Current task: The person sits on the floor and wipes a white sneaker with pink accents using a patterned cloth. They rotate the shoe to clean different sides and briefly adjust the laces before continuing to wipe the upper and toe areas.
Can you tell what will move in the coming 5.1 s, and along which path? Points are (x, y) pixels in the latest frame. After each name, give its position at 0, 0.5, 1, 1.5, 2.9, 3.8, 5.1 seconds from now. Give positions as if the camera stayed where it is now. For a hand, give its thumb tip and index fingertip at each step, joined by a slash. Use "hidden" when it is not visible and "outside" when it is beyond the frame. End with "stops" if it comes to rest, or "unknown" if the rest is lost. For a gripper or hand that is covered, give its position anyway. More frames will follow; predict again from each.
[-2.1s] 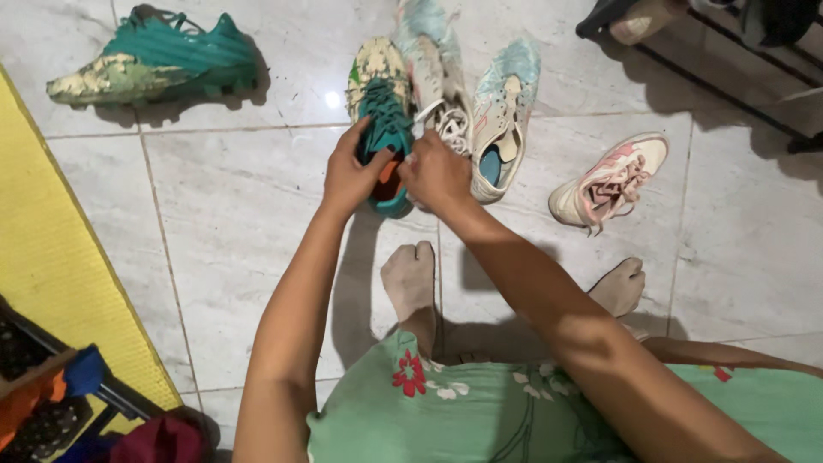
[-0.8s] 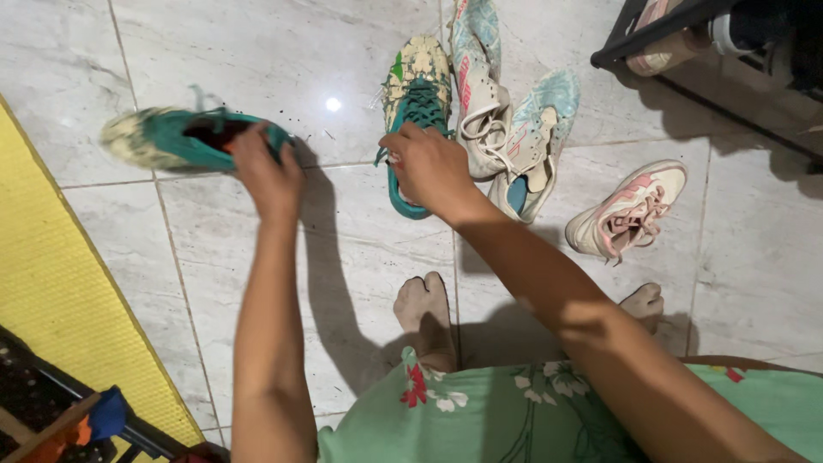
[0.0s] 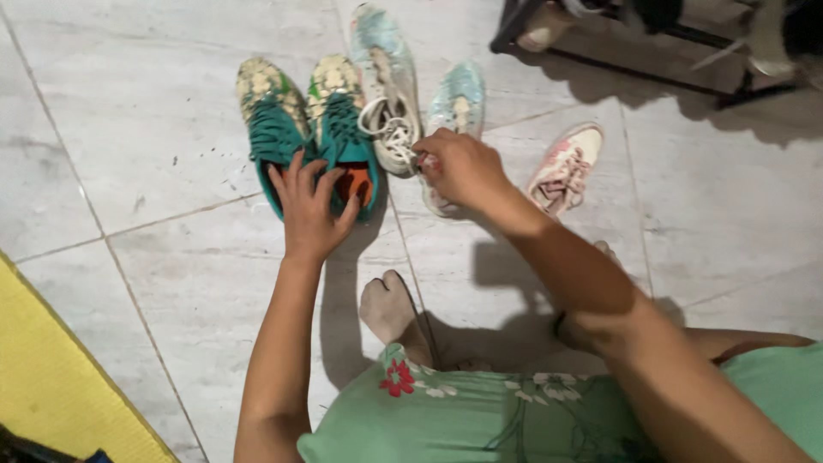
white sneaker with pink accents: (564, 171) (564, 171) (568, 165) (581, 158) (590, 171) stops
red and white patterned cloth: (437, 190) (583, 171) (624, 201) hidden (675, 188) stops
teal cleat with worn cream toe: (276, 135) (371, 101) stops
left hand: (351, 196)/(340, 174) (428, 171)/(425, 157) (511, 194)/(509, 176) (516, 174)/(516, 167) (546, 175)/(553, 167) (556, 184)/(561, 168) (554, 197)/(548, 180)
right hand: (426, 169)/(416, 151) (567, 161)/(545, 140) (596, 188)/(580, 183) (566, 213)/(561, 183) (569, 185)/(563, 179) (561, 185)/(558, 179) (556, 191)/(553, 180)

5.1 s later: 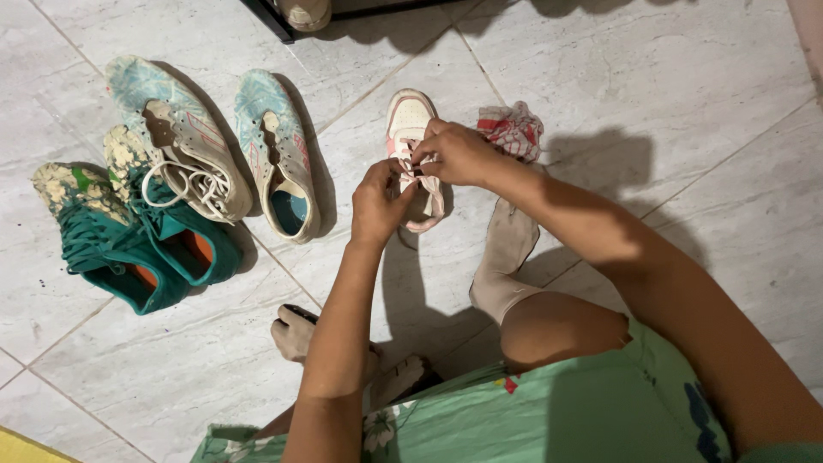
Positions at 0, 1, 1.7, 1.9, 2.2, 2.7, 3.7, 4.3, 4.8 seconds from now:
white sneaker with pink accents: (414, 157) (415, 157) (416, 157) (420, 156) (420, 155) (419, 156) (416, 157) (406, 133) (408, 126)
left hand: (415, 184)/(400, 170) (409, 188)/(399, 163) (411, 188)/(404, 166) (411, 186)/(406, 166) (403, 178)/(410, 161) (406, 179)/(406, 160) (381, 172)/(373, 148) (382, 164)/(374, 138) (337, 169)/(346, 157)
right hand: (424, 171)/(416, 161) (436, 173)/(428, 169) (439, 174)/(438, 165) (442, 160)/(435, 156) (457, 143)/(436, 127) (444, 159)/(415, 134) (433, 182)/(433, 171) (448, 139)/(450, 137) (494, 98)/(497, 96)

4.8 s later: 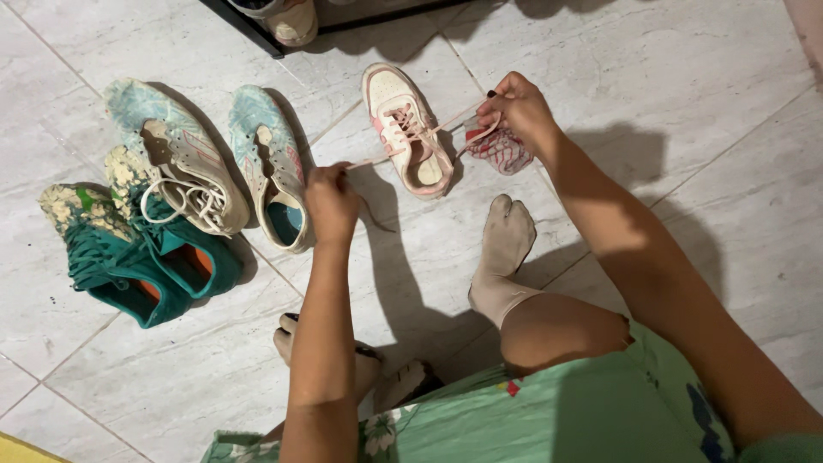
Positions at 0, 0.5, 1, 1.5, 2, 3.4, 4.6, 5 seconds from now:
left hand: (338, 176)/(345, 164) (348, 163)/(349, 152) (391, 123)/(400, 102) (395, 134)/(402, 102) (405, 135)/(395, 93) (392, 164)/(386, 141) (408, 137)/(412, 125) (412, 136)/(399, 124)
right hand: (492, 100)/(496, 98) (473, 106)/(470, 101) (421, 137)/(415, 121) (429, 126)/(406, 121) (420, 135)/(410, 125) (460, 141)/(430, 113) (428, 123)/(412, 110) (426, 136)/(409, 121)

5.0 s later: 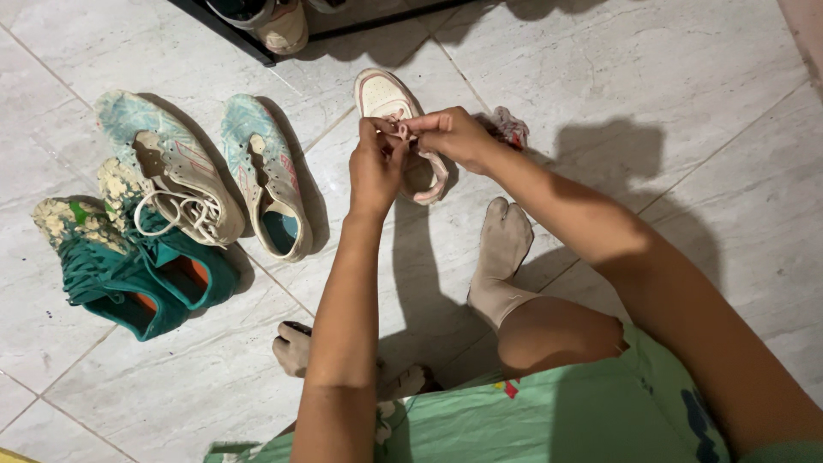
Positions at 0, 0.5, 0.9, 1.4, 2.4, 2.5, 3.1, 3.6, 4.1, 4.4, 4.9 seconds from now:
white sneaker with pink accents: (401, 135) (401, 136) (402, 137) (403, 137) (403, 139) (403, 139) (400, 136) (402, 148) (398, 149) (408, 170) (413, 171)
red and white patterned cloth: (507, 129) (507, 129) (507, 129) (507, 129) (507, 129) (507, 129) (485, 147) (480, 129) (470, 125) (420, 157) (435, 123)
left hand: (404, 143)/(390, 131) (401, 149)/(388, 129) (398, 146)/(393, 126) (399, 149)/(408, 149) (339, 144)/(335, 134) (372, 152)/(357, 147) (438, 182)/(433, 177) (428, 200)/(397, 199) (406, 184)/(404, 195) (416, 199)/(411, 208) (414, 202)/(410, 209)
right hand: (419, 142)/(401, 128) (418, 132)/(403, 116) (420, 145)/(410, 142) (414, 147)/(410, 140) (455, 152)/(446, 145) (457, 137)/(450, 133) (483, 157)/(486, 132) (494, 145)/(485, 120) (476, 135)/(468, 111) (438, 169)/(412, 151) (449, 132)/(421, 117)

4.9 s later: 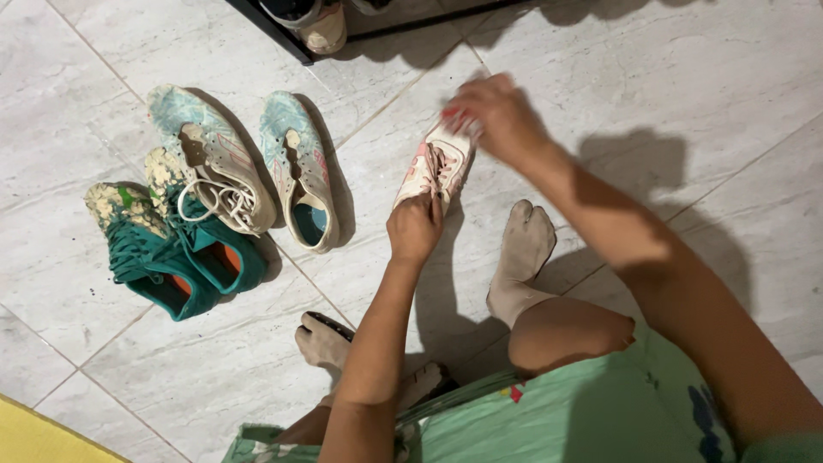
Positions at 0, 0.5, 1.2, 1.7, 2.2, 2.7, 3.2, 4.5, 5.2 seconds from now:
white sneaker with pink accents: (436, 166) (433, 173) (431, 175) (445, 174) (410, 163) (423, 161) (421, 162) (428, 161) (416, 158)
red and white patterned cloth: (462, 118) (444, 135) (446, 160) (494, 99) (432, 167) (496, 125) (432, 164) (433, 169) (500, 124)
left hand: (436, 197)/(432, 204) (436, 198)/(431, 204) (418, 215)/(376, 203) (421, 216)/(384, 183) (416, 203)/(358, 168) (438, 200)/(359, 164) (441, 202)/(379, 152) (446, 207)/(385, 159) (419, 203)/(385, 192)
right hand: (474, 128)/(447, 112) (457, 151)/(425, 145) (465, 177)/(434, 163) (502, 113)/(486, 80) (430, 186)/(409, 163) (502, 138)/(486, 114) (448, 181)/(417, 168) (437, 185)/(412, 174) (499, 136)/(489, 108)

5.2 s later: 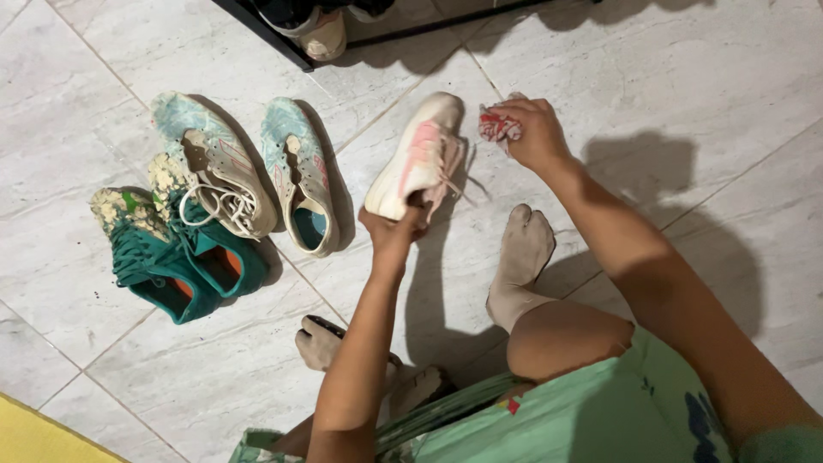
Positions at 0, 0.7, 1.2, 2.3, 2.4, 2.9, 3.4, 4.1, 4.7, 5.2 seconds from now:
white sneaker with pink accents: (417, 158) (406, 158) (404, 156) (424, 175) (420, 173) (424, 176) (421, 176) stops
red and white patterned cloth: (499, 123) (461, 152) (469, 139) (482, 126) (453, 157) (461, 169) (458, 164) (472, 175) (473, 151) (451, 194)
left hand: (419, 203)/(386, 193) (396, 209)/(379, 212) (405, 212)/(384, 204) (387, 165)/(375, 146) (389, 167)/(380, 147) (390, 166)/(377, 147) (400, 168)/(375, 156) (383, 165)/(371, 158) stops
right hand: (500, 136)/(489, 108) (474, 166)/(444, 148) (477, 155)/(457, 124) (482, 134)/(465, 111) (458, 170)/(438, 146) (473, 181)/(446, 149) (466, 180)/(445, 149) (480, 188)/(460, 164) (475, 161)/(461, 128) (460, 210)/(437, 187)

